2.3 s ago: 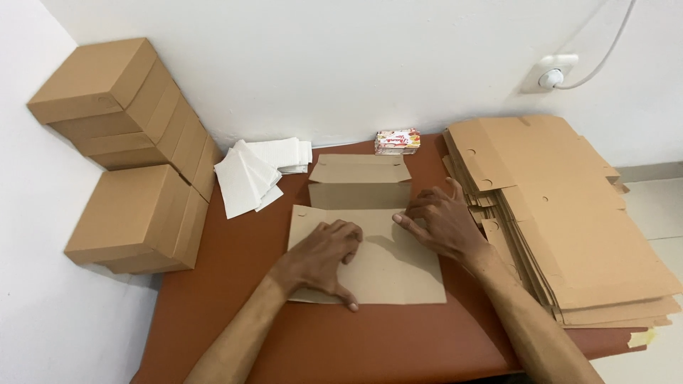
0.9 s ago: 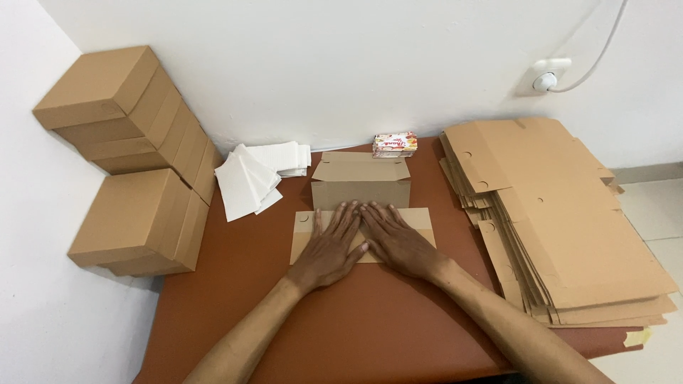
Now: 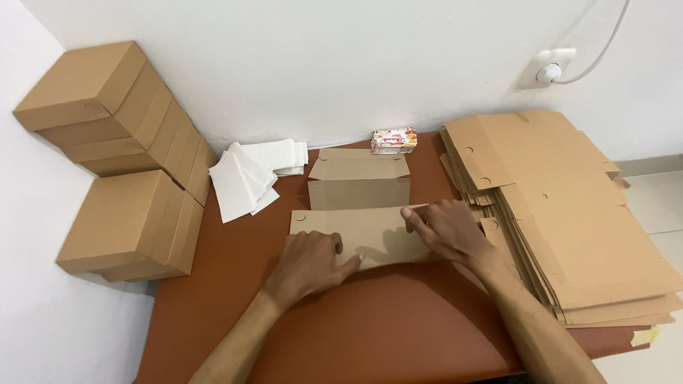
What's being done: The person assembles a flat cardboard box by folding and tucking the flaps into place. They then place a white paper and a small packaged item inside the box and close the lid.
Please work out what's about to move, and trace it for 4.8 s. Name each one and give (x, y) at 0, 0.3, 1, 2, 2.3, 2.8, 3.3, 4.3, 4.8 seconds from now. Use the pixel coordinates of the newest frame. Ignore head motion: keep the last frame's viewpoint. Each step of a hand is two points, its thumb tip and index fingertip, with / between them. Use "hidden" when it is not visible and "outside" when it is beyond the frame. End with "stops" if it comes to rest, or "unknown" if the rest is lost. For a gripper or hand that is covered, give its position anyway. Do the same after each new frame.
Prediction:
left hand: (359, 259)/(336, 256) (366, 277)/(340, 249) (374, 265)/(343, 241) (373, 267)/(345, 243) (369, 265)/(344, 242) (304, 219)/(291, 223) (314, 207)/(295, 202) (343, 293)/(344, 271) (341, 285)/(345, 267)
right hand: (404, 208)/(417, 235) (397, 220)/(414, 243) (422, 201)/(432, 229) (421, 216)/(398, 189) (409, 245)/(377, 219) (392, 258)/(375, 244) (391, 258)/(370, 243) (395, 279)/(369, 244) (393, 257)/(370, 245)

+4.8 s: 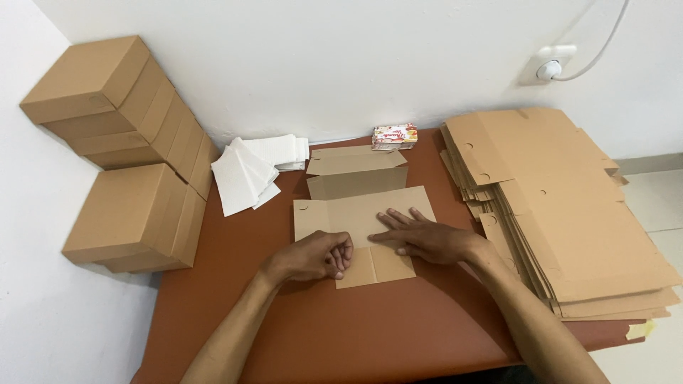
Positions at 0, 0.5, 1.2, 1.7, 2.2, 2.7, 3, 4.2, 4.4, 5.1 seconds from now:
foldable brown cardboard box: (359, 213) (363, 218) (362, 231) (403, 175) (445, 142) (428, 164) (421, 169) (422, 181) stops
left hand: (342, 279)/(346, 261) (358, 286)/(364, 264) (346, 318)/(347, 307) (357, 233)/(348, 189) (365, 241)/(361, 208) (353, 236)/(364, 221) (342, 217)/(343, 207) (358, 230)/(367, 216) (359, 231)/(369, 222) (361, 233)/(372, 222)
right hand: (394, 252)/(371, 240) (401, 200)/(398, 179) (395, 207)/(390, 194) (466, 167)/(462, 154) (456, 177)/(468, 154) (426, 179)/(438, 173) (398, 237)/(393, 213) (374, 229)/(372, 232) (369, 231)/(371, 233) (374, 233)/(378, 233)

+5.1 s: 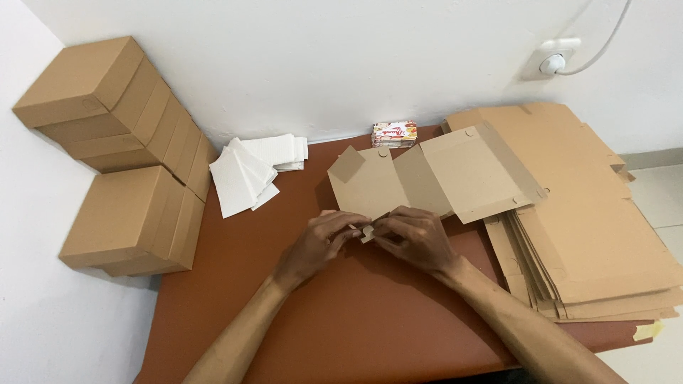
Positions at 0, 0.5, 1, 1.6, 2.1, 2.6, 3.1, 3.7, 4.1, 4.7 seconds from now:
foldable brown cardboard box: (420, 181) (421, 181) (421, 181) (421, 182) (417, 181) (416, 181) (417, 180) (394, 185) (378, 188) (368, 192)
left hand: (359, 234)/(371, 222) (360, 233)/(372, 223) (361, 234)/(376, 225) (363, 234)/(374, 222) (360, 239)/(371, 223) (360, 234)/(365, 213) (364, 233)/(369, 211) (341, 226)/(342, 216) (371, 233)/(372, 231) (371, 239)/(361, 247)
right hand: (373, 233)/(377, 233) (375, 233)/(382, 237) (372, 234)/(380, 239) (378, 234)/(378, 230) (373, 229)/(376, 227) (375, 231)/(377, 224) (370, 230)/(368, 222) (409, 227)/(409, 213) (384, 219)/(389, 212) (383, 226)/(369, 234)

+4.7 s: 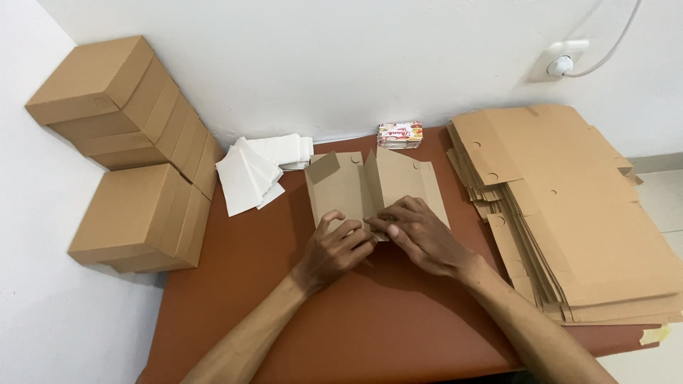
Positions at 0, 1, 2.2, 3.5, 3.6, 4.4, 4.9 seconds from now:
left hand: (376, 239)/(366, 247) (377, 243)/(365, 252) (375, 242)/(366, 251) (368, 234)/(363, 243) (368, 234)/(364, 244) (370, 226)/(367, 223) (373, 236)/(366, 237)
right hand: (389, 227)/(374, 234) (397, 219)/(369, 222) (391, 225)/(372, 223) (381, 237)/(371, 229) (383, 235)/(373, 229) (382, 227)/(374, 218) (385, 224)/(387, 225)

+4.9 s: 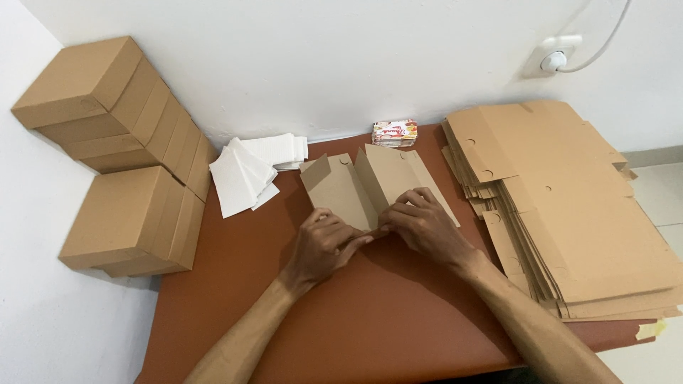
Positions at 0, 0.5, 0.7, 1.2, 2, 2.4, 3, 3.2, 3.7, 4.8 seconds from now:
foldable brown cardboard box: (374, 190) (365, 195) (362, 203) (359, 232) (342, 203) (341, 197) (335, 194) stops
left hand: (369, 236)/(362, 237) (368, 251)/(373, 237) (329, 252)/(350, 222) (352, 294)/(371, 248) (375, 265)/(374, 241) (372, 253)/(383, 243) (375, 236)/(371, 241) (373, 235)/(371, 237) (371, 232)/(369, 234) (367, 228)/(363, 221)
right hand: (381, 224)/(383, 225) (376, 238)/(383, 232) (382, 229)/(397, 229) (409, 202)/(401, 190) (387, 220)/(387, 211) (390, 220)/(381, 208) (384, 234)/(370, 224) (383, 233)/(370, 224) (382, 235)/(370, 224) (377, 243)/(374, 224)

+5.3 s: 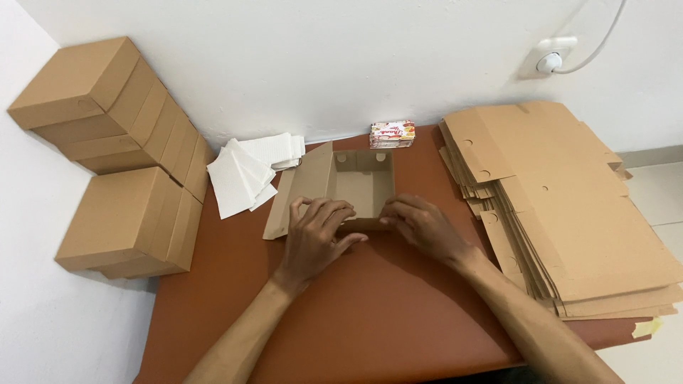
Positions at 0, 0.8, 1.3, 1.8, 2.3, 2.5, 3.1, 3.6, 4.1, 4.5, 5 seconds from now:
foldable brown cardboard box: (337, 190) (349, 184) (350, 187) (350, 196) stops
left hand: (365, 233)/(354, 213) (346, 220)/(339, 220) (348, 216)/(349, 202) (358, 226)/(365, 222) (356, 230)/(369, 219) (356, 230)/(369, 221) (359, 229)/(373, 221) (358, 230)/(367, 217) (356, 235)/(366, 219) (359, 232)/(365, 217) (348, 227)/(366, 214)
right hand: (386, 219)/(381, 213) (398, 202)/(396, 202) (382, 216)/(382, 214) (369, 231)/(373, 234) (369, 233)/(378, 241) (371, 228)/(378, 237) (373, 225)/(382, 229) (368, 227)/(376, 231) (368, 225)/(367, 227) (374, 219)/(369, 225) (364, 233)/(366, 222)

